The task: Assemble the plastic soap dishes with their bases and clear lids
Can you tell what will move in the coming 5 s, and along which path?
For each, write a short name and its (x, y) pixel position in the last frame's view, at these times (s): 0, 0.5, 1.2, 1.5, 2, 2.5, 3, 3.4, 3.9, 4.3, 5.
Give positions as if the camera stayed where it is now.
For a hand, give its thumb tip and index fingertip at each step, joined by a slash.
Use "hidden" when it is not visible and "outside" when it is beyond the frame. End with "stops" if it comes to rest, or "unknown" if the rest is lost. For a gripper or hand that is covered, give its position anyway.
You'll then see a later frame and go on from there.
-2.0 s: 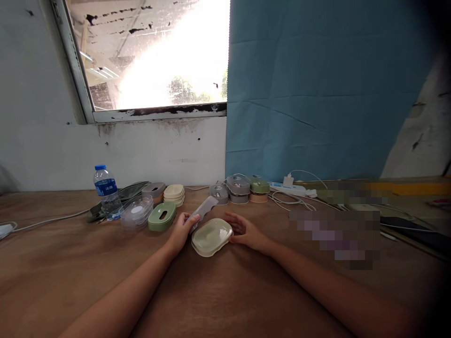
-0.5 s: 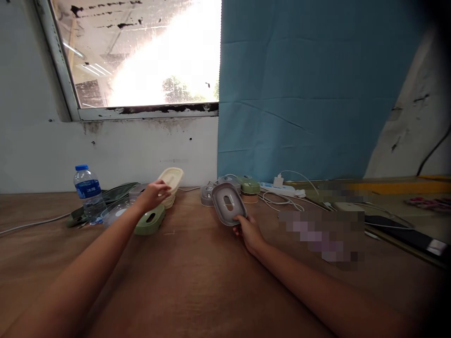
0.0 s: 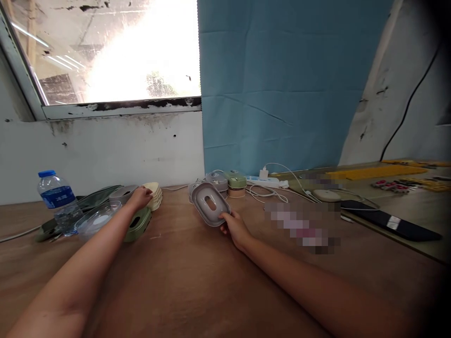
grey slotted soap dish tray: (211, 204) (210, 204) (196, 204) (184, 197) (135, 204) (172, 235) (171, 237) (153, 212) (133, 213) (134, 214) (130, 217)
left hand: (152, 195)/(153, 195) (158, 193)/(157, 186) (212, 234)/(207, 232) (184, 221)/(187, 222) (122, 212)/(126, 203) (155, 238)/(160, 233) (161, 261)/(172, 246) (151, 230)/(157, 222) (137, 224)/(140, 215) (140, 227)/(141, 215) (174, 239)/(181, 229)
right hand: (220, 216)/(222, 215) (219, 214)/(221, 214) (208, 225)/(207, 222) (206, 229)/(203, 229) (203, 228)/(203, 230) (203, 228)/(204, 226) (204, 229)/(204, 227) (203, 231)/(205, 230) (203, 231)/(205, 230) (203, 230)/(205, 230) (190, 213)/(185, 197)

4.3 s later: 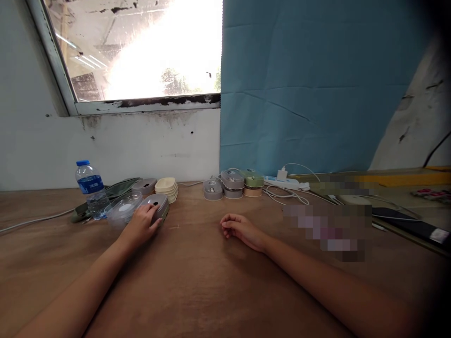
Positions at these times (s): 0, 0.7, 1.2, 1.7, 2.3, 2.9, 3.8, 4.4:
clear soap dish lid: (213, 186) (213, 186) (207, 187) (216, 234) (229, 216) (227, 219) (183, 212) (181, 213)
grey slotted soap dish tray: (213, 191) (213, 191) (203, 192) (216, 244) (220, 242) stops
left hand: (160, 217)/(161, 206) (193, 231)/(199, 221) (186, 227)/(191, 220) (199, 254)/(203, 220) (201, 249)/(199, 212) (201, 236)/(215, 230) (184, 224)/(191, 222) (178, 225)/(180, 227)
right hand: (222, 224)/(223, 224) (206, 207)/(201, 192) (204, 203)/(204, 191) (232, 259)/(220, 234) (244, 232)/(234, 212) (239, 212)/(238, 202) (239, 214)/(240, 210) (242, 271)/(221, 228)

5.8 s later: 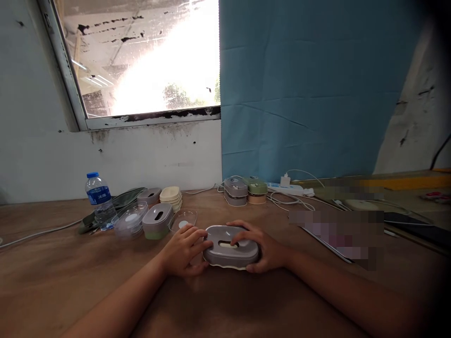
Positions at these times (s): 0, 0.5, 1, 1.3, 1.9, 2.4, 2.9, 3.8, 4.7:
grey slotted soap dish tray: (230, 246) (233, 254) (221, 241) (206, 214) (198, 196) (194, 198) (189, 200) stops
cream soap dish base: (229, 247) (231, 255) (241, 269) (237, 269) (233, 233) (221, 216) (208, 200) stops
left hand: (207, 264)/(214, 244) (218, 289)/(226, 258) (222, 284)/(217, 250) (213, 240)/(205, 220) (202, 203)/(200, 198) (197, 203)/(195, 199) (191, 234)/(196, 225) (187, 229)/(194, 226) (190, 234)/(196, 228)
right hand: (249, 273)/(233, 247) (252, 272)/(237, 235) (250, 254)/(236, 221) (259, 273)/(249, 262) (254, 257)/(242, 241) (229, 229)/(226, 228) (209, 210)/(209, 205) (210, 210)/(210, 203) (230, 197)/(234, 185)

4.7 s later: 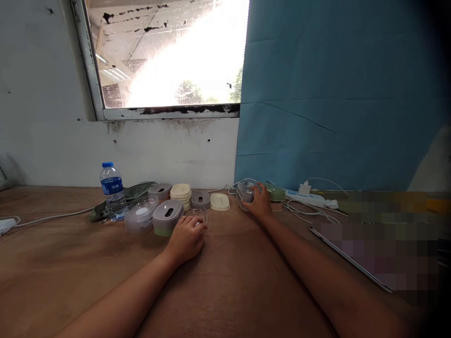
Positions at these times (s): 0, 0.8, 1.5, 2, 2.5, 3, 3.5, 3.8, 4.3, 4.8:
clear soap dish lid: (248, 187) (239, 260) (238, 258) (241, 256) (247, 240) (246, 244) (196, 210) (195, 216) stops
grey slotted soap dish tray: (247, 192) (243, 276) (243, 272) (248, 266) (248, 266) (248, 266) (248, 266) (248, 266) (244, 263) (247, 260)
cream soap dish base: hidden (239, 274) (238, 270) (238, 265) (238, 260) stops
left hand: (201, 236)/(208, 230) (221, 296)/(233, 248) (224, 289)/(232, 246) (227, 290)/(233, 245) (223, 265)/(238, 253) (224, 268)/(245, 274) (192, 223)/(196, 222) (189, 224)/(192, 226) (184, 229)/(191, 230) (220, 288)/(235, 265)
right hand: (243, 200)/(249, 188) (272, 309)/(257, 267) (264, 297)/(250, 255) (261, 261)/(251, 251) (266, 233)/(268, 223) (265, 234)/(265, 230) (262, 236)/(262, 236) (260, 242)/(260, 241) (259, 263)/(248, 237) (259, 282)/(247, 233)

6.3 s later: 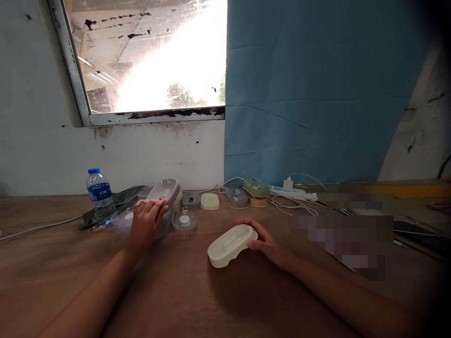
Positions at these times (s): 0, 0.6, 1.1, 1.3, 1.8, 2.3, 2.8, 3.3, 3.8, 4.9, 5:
grey slotted soap dish tray: (163, 197) (157, 207) stops
cream soap dish base: (232, 245) (230, 241) (231, 243) (230, 248) (222, 212) (207, 198) stops
clear soap dish lid: (237, 194) (237, 194) (237, 194) (237, 194) (237, 194) (237, 194) (237, 194) (233, 195) (236, 204) (222, 236) (221, 229)
grey slotted soap dish tray: (237, 199) (237, 199) (237, 199) (237, 199) (237, 199) (237, 199) (237, 199) (232, 199) (236, 210) (233, 269) (233, 269)
left hand: (167, 209)/(168, 201) (164, 213)/(165, 210) (163, 214)/(164, 210) (165, 215)/(166, 208) (182, 228)/(189, 219) (181, 231)/(190, 227) (180, 233)/(187, 231) (181, 232)/(190, 224) (181, 232)/(189, 225) (206, 238)/(203, 229) (205, 234)/(200, 225)
right hand: (247, 242)/(238, 224) (242, 248)/(238, 232) (244, 267)/(243, 248) (256, 265)/(240, 251) (230, 229)/(227, 226) (210, 205)/(211, 201) (215, 209)/(210, 203) (231, 206)/(232, 193) (240, 218)/(237, 205) (244, 241)/(238, 228) (242, 238)/(240, 226)

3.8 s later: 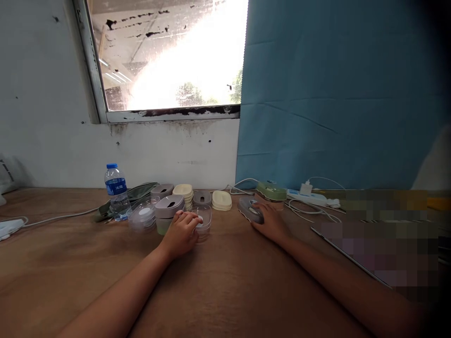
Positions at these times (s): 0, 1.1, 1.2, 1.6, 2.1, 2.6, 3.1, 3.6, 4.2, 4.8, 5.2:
clear soap dish lid: (251, 206) (242, 238) (240, 230) (247, 238) (200, 209) (199, 215) stops
grey slotted soap dish tray: (251, 211) (252, 273) (252, 273) (252, 273) (252, 273) (251, 273) (259, 280) (246, 252) (235, 230) (247, 242) (258, 220)
cream soap dish base: hidden (250, 272) (250, 272) (250, 272) (250, 272) (251, 272) (258, 279) (247, 265) (245, 268) (246, 273) (246, 273)
left hand: (195, 230)/(203, 223) (223, 238)/(219, 229) (222, 234)/(215, 225) (233, 267)/(243, 255) (206, 225)/(210, 222) (203, 226)/(207, 223) (241, 317)/(255, 285) (239, 265)/(239, 255) (225, 240)/(224, 241) (229, 264)/(241, 256) (224, 245)/(231, 230)
right hand: (254, 221)/(252, 206) (264, 245)/(256, 231) (261, 242)/(258, 228) (264, 228)/(266, 225) (262, 237)/(262, 239) (265, 265)/(255, 250) (269, 282)/(247, 245) (263, 269)/(248, 231) (268, 283)/(256, 218) (268, 250)/(251, 243) (269, 247)/(257, 228)

